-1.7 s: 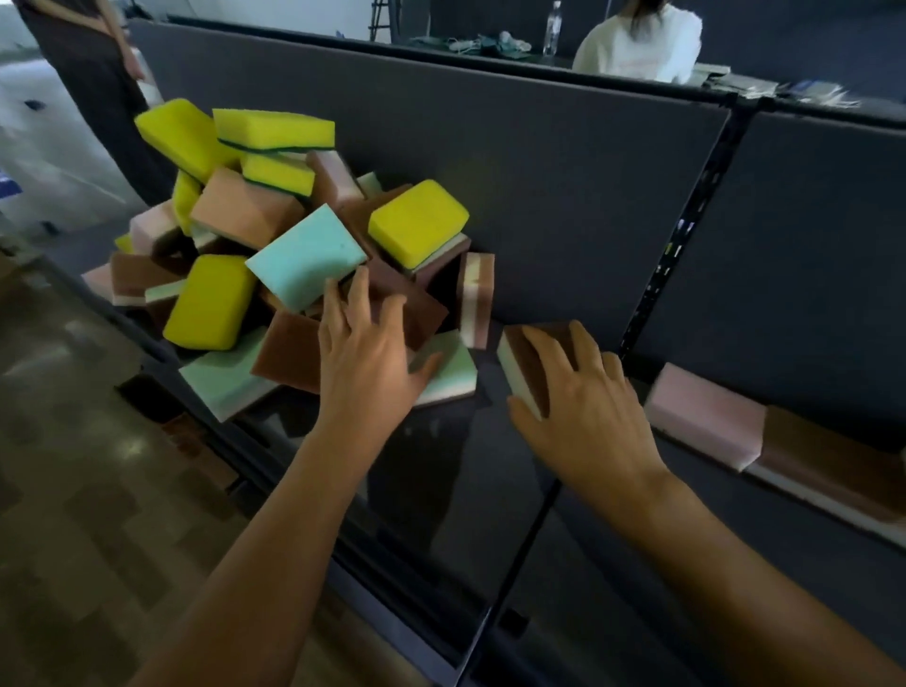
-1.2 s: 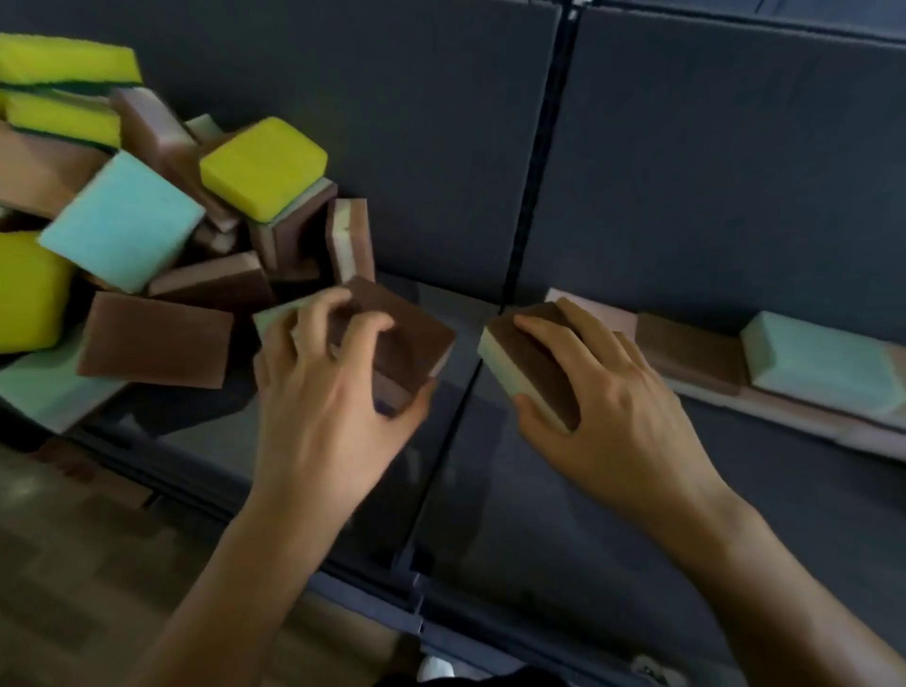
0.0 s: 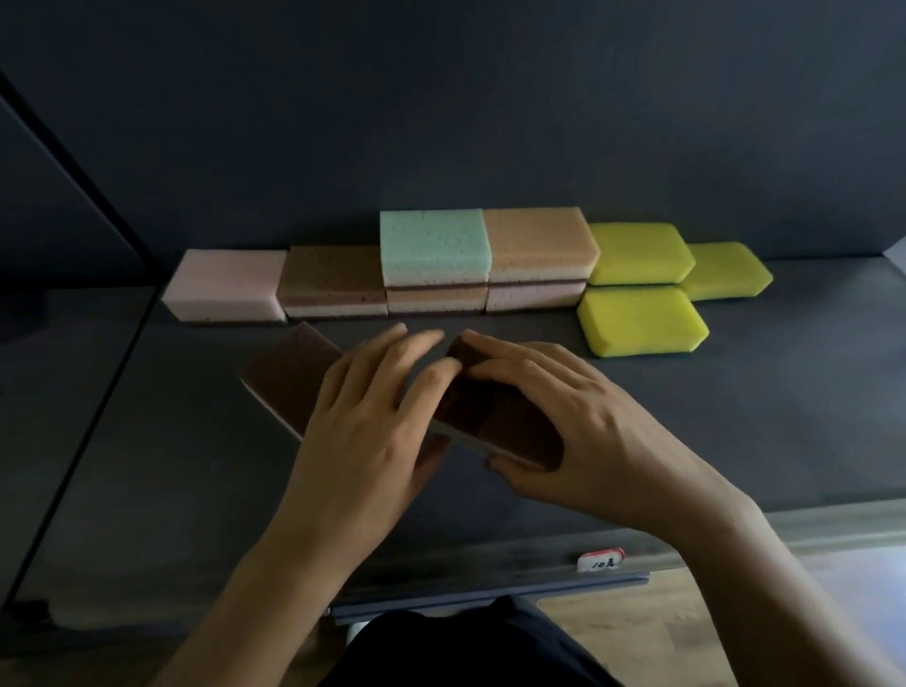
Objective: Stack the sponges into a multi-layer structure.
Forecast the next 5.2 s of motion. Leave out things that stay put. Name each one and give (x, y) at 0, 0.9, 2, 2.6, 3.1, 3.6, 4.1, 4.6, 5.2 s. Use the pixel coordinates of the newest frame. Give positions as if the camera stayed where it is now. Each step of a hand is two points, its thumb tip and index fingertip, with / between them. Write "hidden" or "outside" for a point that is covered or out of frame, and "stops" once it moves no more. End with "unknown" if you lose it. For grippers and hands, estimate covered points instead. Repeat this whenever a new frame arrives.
green sponge with brown backing: (488, 407) (523, 398) (517, 376) (538, 366) (541, 341) (545, 323) (549, 322) (539, 320) (539, 320)
pink sponge with brown backing: (293, 378) (293, 378) (293, 378) (293, 378) (293, 378) (293, 378) (293, 378) (340, 390) (338, 384)
left hand: (449, 441)/(447, 362) (473, 438)/(476, 345) (505, 427)/(500, 345) (537, 419)/(532, 338) (547, 381)/(558, 330) (546, 358)/(563, 313) (558, 374)/(548, 313) (326, 414)/(319, 365) (250, 464)/(257, 394)
right hand: (491, 461)/(469, 368) (555, 383)/(550, 343) (608, 356)/(599, 318) (629, 355)/(610, 324) (628, 360)/(608, 329) (626, 362)/(611, 328) (633, 336)/(623, 302) (418, 392)/(411, 357) (312, 457)/(335, 369)

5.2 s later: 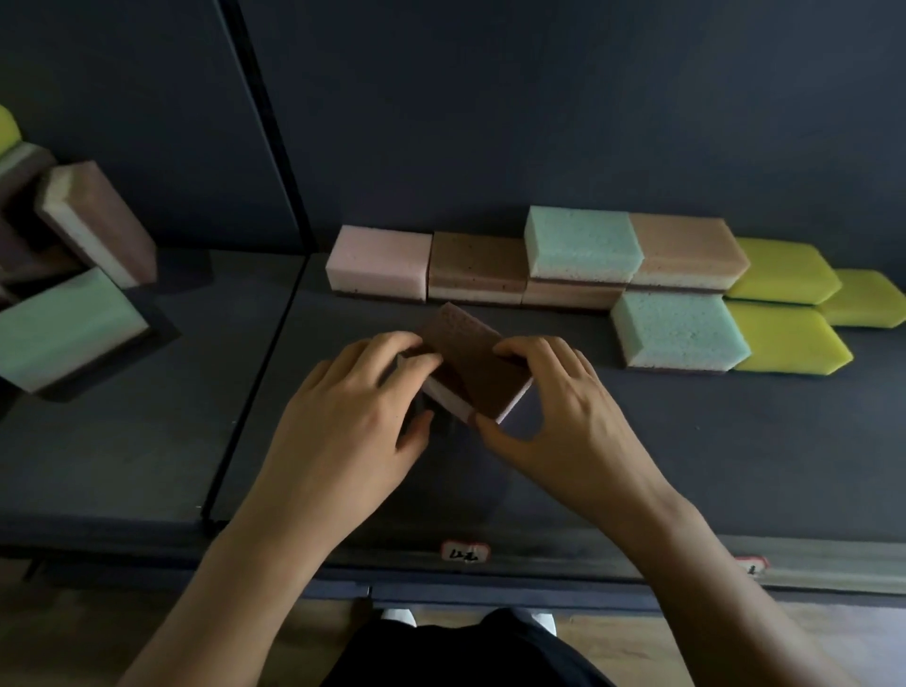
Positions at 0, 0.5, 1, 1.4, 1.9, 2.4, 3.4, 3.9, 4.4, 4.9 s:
pink sponge with brown backing: (474, 365) (508, 381) (534, 391) (537, 381) (544, 374) (553, 378) (557, 334) (553, 330) (576, 321) (576, 321)
left hand: (418, 425)/(427, 362) (456, 418)/(475, 352) (490, 449)/(506, 337) (532, 431)/(545, 318) (545, 427)/(554, 338) (563, 433)/(573, 347) (586, 359)/(613, 321) (589, 357)/(615, 312) (419, 362)/(410, 321) (62, 425)/(45, 383)
right hand: (472, 427)/(495, 348) (522, 438)/(535, 347) (560, 436)/(586, 320) (573, 436)/(582, 334) (659, 357)/(659, 317) (672, 363)/(656, 330) (672, 362)/(653, 331) (663, 365)/(649, 328) (469, 357)/(463, 305) (110, 377)/(76, 308)

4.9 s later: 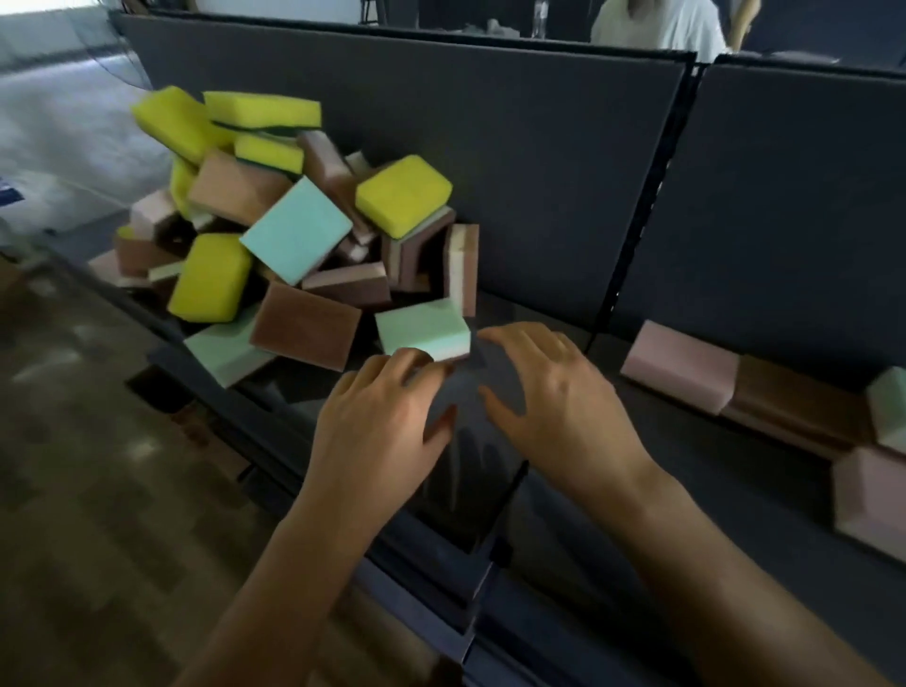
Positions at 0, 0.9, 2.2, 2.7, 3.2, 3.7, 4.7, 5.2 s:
pale green sponge: (422, 330) (498, 367) (769, 520) (775, 534) (773, 526) (767, 504) (790, 475) (798, 462)
yellow scouring sponge: (403, 195) (403, 195) (617, 445) (613, 439) stops
left hand: (444, 414)/(438, 378) (427, 297)/(414, 246) (609, 506)/(607, 446) (712, 601)/(746, 473) (734, 577)/(787, 465) (752, 565)/(790, 480) (787, 520)/(827, 467) (797, 502)/(841, 461)
right hand: (485, 392)/(485, 335) (479, 402)/(493, 330) (736, 571)/(796, 469) (754, 588)/(805, 483) (805, 604)/(854, 485) (903, 573)/outside outside outside

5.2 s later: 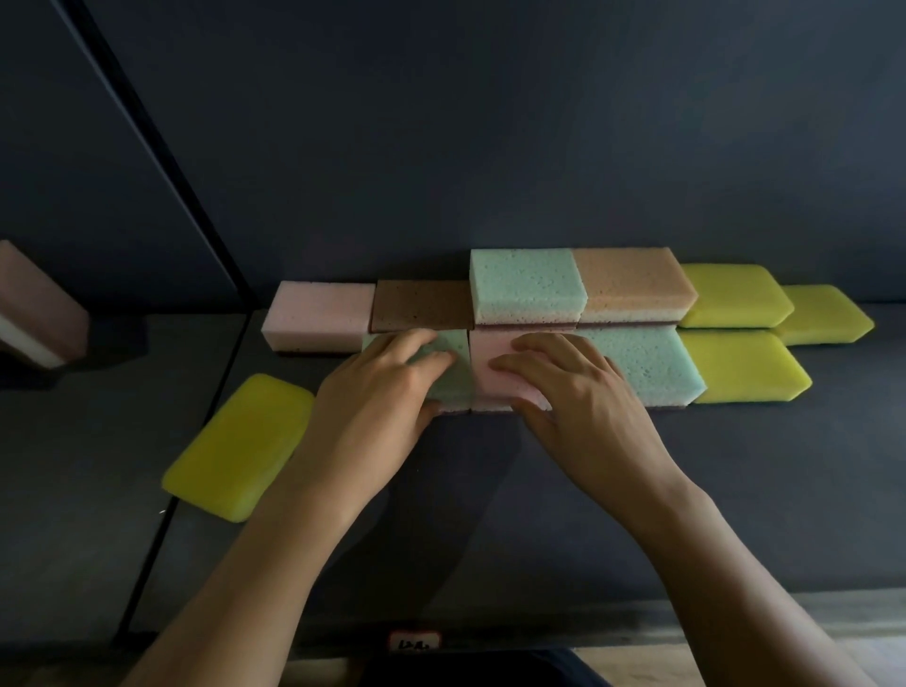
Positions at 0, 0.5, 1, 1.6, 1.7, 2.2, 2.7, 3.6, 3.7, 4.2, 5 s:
yellow scouring sponge: (238, 446) (238, 446) (238, 446) (259, 442) (268, 454) (402, 448) (665, 414) (818, 393) (820, 392) (781, 392) (740, 371)
left hand: (431, 406)/(449, 354) (432, 403)/(451, 349) (391, 436)/(383, 362) (259, 510)/(216, 419) (263, 525)/(220, 418) (375, 540)/(353, 397) (718, 479)/(672, 357) (819, 421)/(782, 366) (812, 420)/(777, 372) (734, 407)/(762, 369) (750, 405)/(760, 370)
right hand: (517, 405)/(500, 362) (516, 404)/(495, 361) (465, 399)/(457, 359) (314, 460)/(300, 411) (297, 487)/(280, 411) (409, 504)/(407, 409) (690, 468)/(684, 383) (901, 427)/(883, 370) outside/(888, 368) (860, 425)/(851, 369) (838, 393)/(813, 357)

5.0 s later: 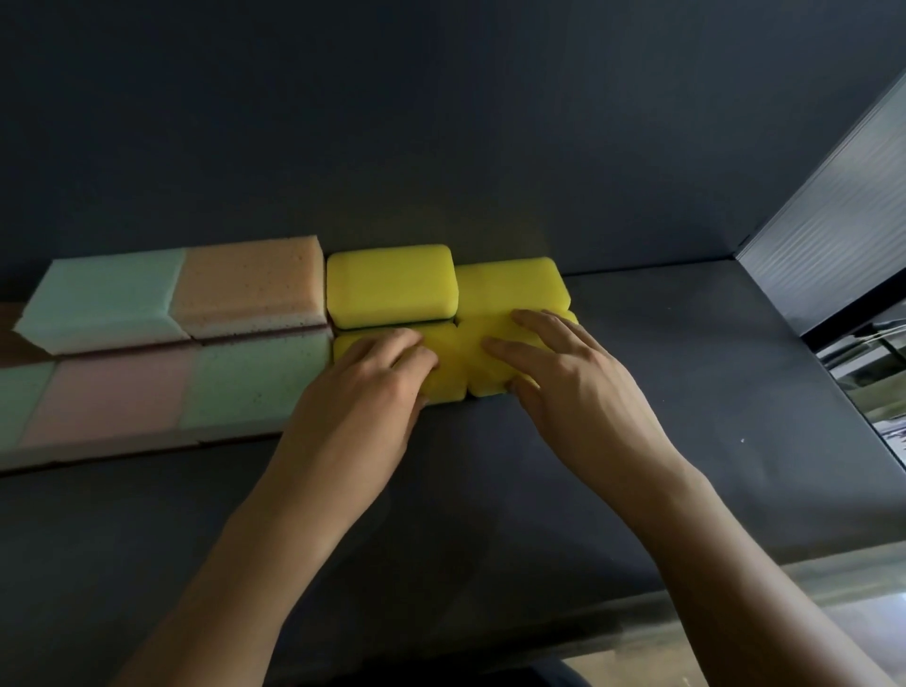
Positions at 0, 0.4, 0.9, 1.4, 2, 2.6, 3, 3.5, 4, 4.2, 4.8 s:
left hand: (415, 412)/(425, 371) (353, 441)/(348, 388) outside outside outside outside outside outside outside outside outside
right hand: (520, 385)/(495, 347) (427, 426)/(421, 349) outside outside outside outside outside outside outside outside outside

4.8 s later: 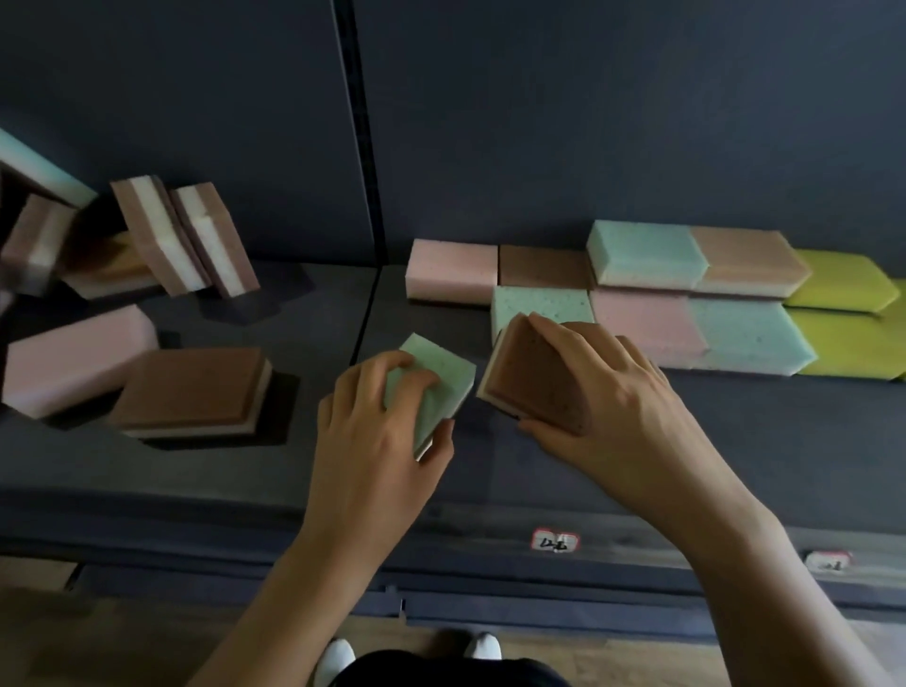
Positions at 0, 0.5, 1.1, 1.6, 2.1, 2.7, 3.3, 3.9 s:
brown layered sponge: (535, 374) (555, 379) (551, 346) (484, 296) (442, 277) (445, 300) (450, 310) (462, 299)
mint green sponge: (429, 387) (475, 400) (449, 417) stops
left hand: (441, 433)/(429, 390) (511, 440)/(490, 359) (514, 397)/(521, 278) (474, 350)/(476, 242) (441, 317)/(459, 255) (437, 336)/(456, 282) (436, 337)/(463, 303) (467, 312)/(482, 298)
right hand: (520, 428)/(534, 317) (549, 437)/(550, 321) (535, 411)/(557, 279) (498, 348)/(520, 252) (531, 311)/(517, 254) (527, 329)/(514, 299) (527, 329)/(512, 300) (523, 322)/(512, 295)

